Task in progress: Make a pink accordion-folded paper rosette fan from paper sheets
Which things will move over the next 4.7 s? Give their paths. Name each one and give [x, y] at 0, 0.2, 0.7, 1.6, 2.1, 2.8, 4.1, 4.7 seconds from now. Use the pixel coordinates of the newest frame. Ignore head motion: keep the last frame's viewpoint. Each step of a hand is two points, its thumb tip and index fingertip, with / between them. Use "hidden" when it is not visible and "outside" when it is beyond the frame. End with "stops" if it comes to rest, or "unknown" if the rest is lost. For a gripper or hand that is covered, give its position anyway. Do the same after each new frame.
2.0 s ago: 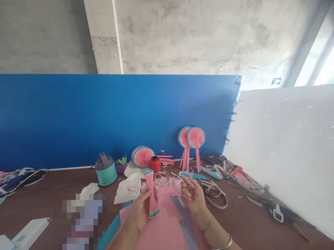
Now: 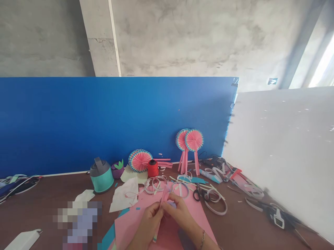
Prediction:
pink accordion-folded paper bundle: [162, 207] [164, 204] [166, 201] [164, 194] [164, 195] [161, 198] [160, 196] [162, 201]
left hand: [167, 204]/[169, 213] [166, 205]/[166, 217] [164, 207]/[164, 204] [155, 198]/[151, 191] [154, 197]/[153, 195] [152, 195]/[150, 198] [156, 198]/[152, 190] [164, 203]/[162, 196]
right hand: [162, 202]/[162, 205] [166, 196]/[168, 201] [165, 200]/[171, 203] [173, 193]/[173, 191] [174, 192]/[176, 191] [169, 198]/[170, 198] [171, 193]/[167, 196] [167, 199]/[160, 201]

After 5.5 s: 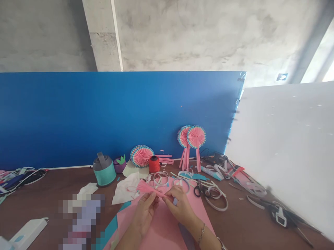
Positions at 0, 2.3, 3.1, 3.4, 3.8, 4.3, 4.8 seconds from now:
pink accordion-folded paper bundle: [159, 194] [141, 215] [139, 200] [140, 198] [141, 199] [151, 203] [150, 197]
left hand: [156, 192]/[155, 194] [139, 214]/[142, 216] [137, 194]/[139, 197] [140, 191]/[140, 195] [142, 192]/[141, 194] [151, 199]/[150, 199] [150, 194]/[149, 195]
right hand: [164, 196]/[165, 201] [131, 182]/[132, 178] [151, 166]/[152, 171] [157, 197]/[158, 200] [172, 170]/[171, 174] [157, 183]/[159, 188] [159, 187]/[160, 190]

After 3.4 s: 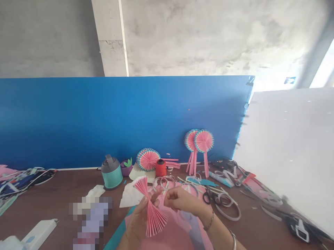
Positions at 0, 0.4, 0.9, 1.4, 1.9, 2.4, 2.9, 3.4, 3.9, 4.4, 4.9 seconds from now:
pink accordion-folded paper bundle: [149, 203] [150, 203] [161, 209] [159, 202] [157, 199] [160, 198] [170, 207] [162, 197] [155, 195] [159, 197] [159, 197]
left hand: [149, 196]/[149, 199] [150, 197]/[150, 199] [161, 205]/[159, 204] [159, 198]/[157, 200] [161, 194]/[161, 194] [159, 199]/[163, 200] [167, 208]/[172, 212] [164, 196]/[164, 193] [157, 191]/[157, 194] [160, 193]/[160, 196] [159, 192]/[158, 197]
right hand: [166, 202]/[167, 206] [182, 175]/[181, 179] [167, 188]/[168, 193] [168, 192]/[169, 195] [176, 187]/[175, 194] [171, 192]/[167, 195] [171, 191]/[170, 196] [169, 196]/[170, 201] [170, 193]/[168, 197] [164, 199]/[161, 199] [169, 191]/[167, 196]

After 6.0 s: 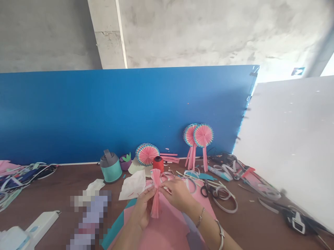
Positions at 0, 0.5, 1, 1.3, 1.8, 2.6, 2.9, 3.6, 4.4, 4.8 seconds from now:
pink accordion-folded paper bundle: [157, 191] [151, 189] [156, 188] [165, 198] [164, 193] [127, 178] [126, 179] [153, 184] [152, 190] [167, 199]
left hand: [158, 188]/[157, 191] [153, 185]/[153, 184] [152, 192]/[158, 192] [160, 200]/[164, 195] [162, 193]/[156, 190] [125, 178]/[121, 173] [125, 178]/[120, 175] [153, 183]/[147, 177] [151, 190]/[151, 177] [161, 199]/[166, 182]
right hand: [161, 187]/[160, 190] [168, 185]/[169, 194] [163, 185]/[160, 191] [164, 184]/[163, 191] [168, 186]/[168, 189] [150, 160]/[148, 162] [166, 156]/[164, 159] [159, 196]/[153, 189] [166, 192]/[167, 200] [169, 183]/[168, 191]

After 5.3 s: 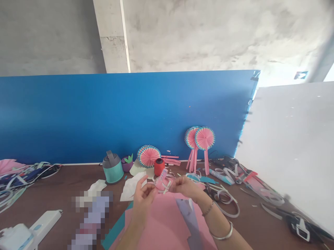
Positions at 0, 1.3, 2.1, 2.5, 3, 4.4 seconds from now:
pink accordion-folded paper bundle: [158, 185] [159, 188] [170, 202] [168, 197] [153, 186] [165, 198]
left hand: [157, 187]/[149, 176] [153, 191]/[152, 177] [163, 202]/[168, 184] [162, 195]/[156, 178] [152, 188]/[142, 181] [162, 201]/[166, 182]
right hand: [171, 190]/[171, 194] [172, 191]/[171, 200] [170, 189]/[169, 194] [175, 187]/[175, 191] [168, 197]/[167, 207] [173, 190]/[172, 197]

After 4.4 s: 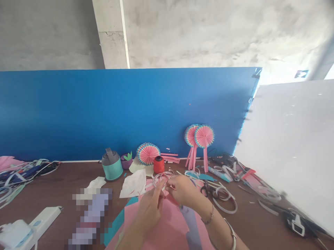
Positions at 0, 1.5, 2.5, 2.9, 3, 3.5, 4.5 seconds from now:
pink accordion-folded paper bundle: [164, 194] [158, 188] [166, 188] [154, 187] [152, 187] [153, 186] [153, 189]
left hand: [161, 198]/[165, 179] [157, 192]/[156, 177] [166, 194]/[165, 182] [155, 184]/[153, 186] [154, 183]/[153, 185] [153, 182]/[155, 180] [154, 185]/[156, 180]
right hand: [172, 188]/[171, 194] [168, 191]/[167, 197] [172, 194]/[172, 197] [165, 187]/[168, 193] [165, 186]/[168, 192] [172, 178]/[171, 184] unknown

